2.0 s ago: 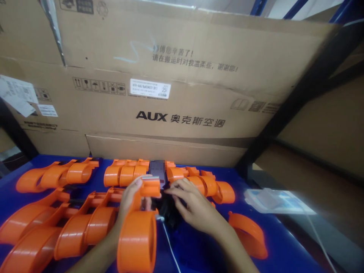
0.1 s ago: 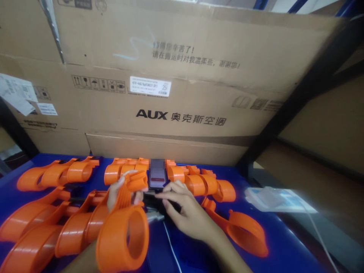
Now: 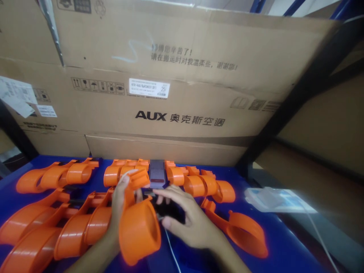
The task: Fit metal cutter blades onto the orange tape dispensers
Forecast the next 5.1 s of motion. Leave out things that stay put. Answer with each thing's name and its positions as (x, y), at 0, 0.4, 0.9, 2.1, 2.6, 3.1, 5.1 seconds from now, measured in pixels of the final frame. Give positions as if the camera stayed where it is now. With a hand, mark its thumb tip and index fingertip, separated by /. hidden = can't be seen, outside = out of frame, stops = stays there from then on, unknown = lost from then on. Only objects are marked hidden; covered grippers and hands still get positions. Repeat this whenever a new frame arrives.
orange tape dispenser: hidden (161, 198) (92, 157) (94, 177) stops
orange tape dispenser: (80, 171) (80, 171) hidden (73, 151) (163, 219) (167, 210) (140, 218)
serrated metal cutter blade: hidden hidden hidden hidden (167, 160) (171, 161) (143, 164)
black plastic blade cover: hidden hidden hidden hidden (167, 165) (171, 167) (143, 169)
right hand: (162, 218)/(154, 191) (168, 217)/(167, 175) (183, 187)/(172, 173) (181, 189)/(172, 183) (175, 187)/(170, 186) (176, 181)/(180, 197) (163, 197)/(159, 197)

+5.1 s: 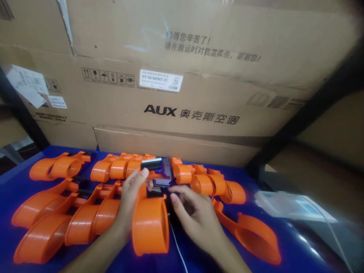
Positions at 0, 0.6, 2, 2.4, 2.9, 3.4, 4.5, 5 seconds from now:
orange tape dispenser: (150, 215) (165, 231) (168, 230) (167, 231) (166, 233) (157, 231) (156, 232) (151, 230)
serrated metal cutter blade: (151, 160) (166, 181) (162, 181) (161, 181) (164, 184) (157, 178) (159, 178) (155, 175)
black plastic blade cover: (151, 165) (166, 187) (162, 186) (161, 186) (164, 189) (158, 183) (176, 185) hidden
blue plastic piece: hidden hidden hidden hidden (177, 193) (201, 184) hidden hidden
left hand: (148, 168)/(151, 182) (170, 186)/(171, 191) (171, 186)/(169, 187) (170, 186)/(167, 188) (168, 186)/(168, 190) (161, 180)/(163, 187) (160, 177)/(165, 186) (153, 173)/(160, 192)
right hand: (172, 195)/(166, 194) (177, 197)/(174, 178) (181, 197)/(173, 176) (178, 199)/(174, 177) (178, 199)/(174, 187) (203, 182)/(195, 183) (185, 190)/(178, 179) (189, 208)/(181, 208)

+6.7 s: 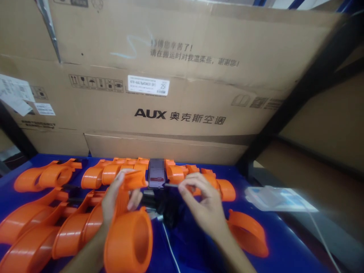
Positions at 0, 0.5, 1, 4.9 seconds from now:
orange tape dispenser: (129, 231) (134, 217) (150, 214) (119, 203)
orange tape dispenser: (56, 175) (56, 175) (56, 175) (191, 212)
serrated metal cutter blade: (172, 185) (148, 192) hidden hidden
left hand: (125, 171)/(136, 177) (125, 166)/(132, 186) (153, 242)/(145, 178) unknown
right hand: (181, 184)/(180, 189) (162, 218)/(155, 192) (155, 254)/(162, 187) (193, 182)/(187, 183)

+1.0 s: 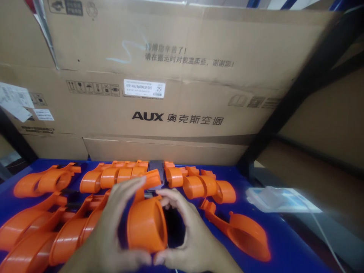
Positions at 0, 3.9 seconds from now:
orange tape dispenser: (146, 218) (116, 207)
orange tape dispenser: (56, 179) (188, 213)
right hand: (152, 259)/(159, 190) (190, 184)/(184, 186)

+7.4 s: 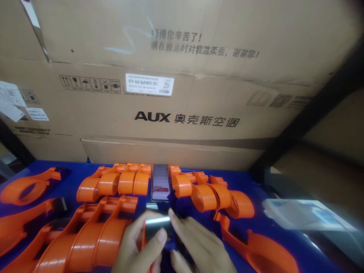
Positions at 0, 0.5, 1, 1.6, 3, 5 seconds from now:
orange tape dispenser: (151, 250) (148, 251) (152, 254) (148, 254) (153, 255) (140, 250)
serrated metal cutter blade: (158, 220) (155, 215) (154, 212) (156, 217) (155, 216) (153, 202)
black plastic blade cover: (156, 229) (153, 223) (154, 220) (155, 226) (156, 225) (175, 217)
blue plastic piece: (170, 241) (166, 234) (167, 234) (168, 234) (197, 210) hidden
left hand: (165, 226)/(169, 222) (160, 216)/(164, 212) (165, 221)/(165, 218) (160, 219)/(163, 222) (159, 217)/(162, 220) (136, 214)/(150, 202)
right hand: (181, 246)/(175, 212) (174, 241)/(168, 210) (180, 237)/(167, 213) (175, 238)/(170, 218) (198, 204)/(194, 200) (189, 218)/(170, 209)

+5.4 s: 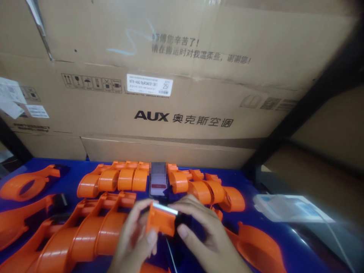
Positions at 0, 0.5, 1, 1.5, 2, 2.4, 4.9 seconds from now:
orange tape dispenser: (154, 239) (159, 241) (150, 240) (133, 239) (145, 246) (156, 253) (68, 186)
orange tape dispenser: (27, 254) (27, 254) (27, 254) (27, 254) (27, 254) (27, 254) (167, 234)
serrated metal cutter blade: (165, 208) (171, 215) (180, 210) (166, 208) hidden hidden hidden
left hand: (155, 227)/(154, 201) (162, 239)/(159, 208) (146, 231)/(146, 202) (123, 234)/(129, 199) unknown
right hand: (179, 220)/(171, 209) (178, 216)/(176, 217) (186, 211)/(186, 214) (176, 211)/(166, 207) (164, 262)/(152, 224) outside/(172, 205) (181, 200)/(176, 197)

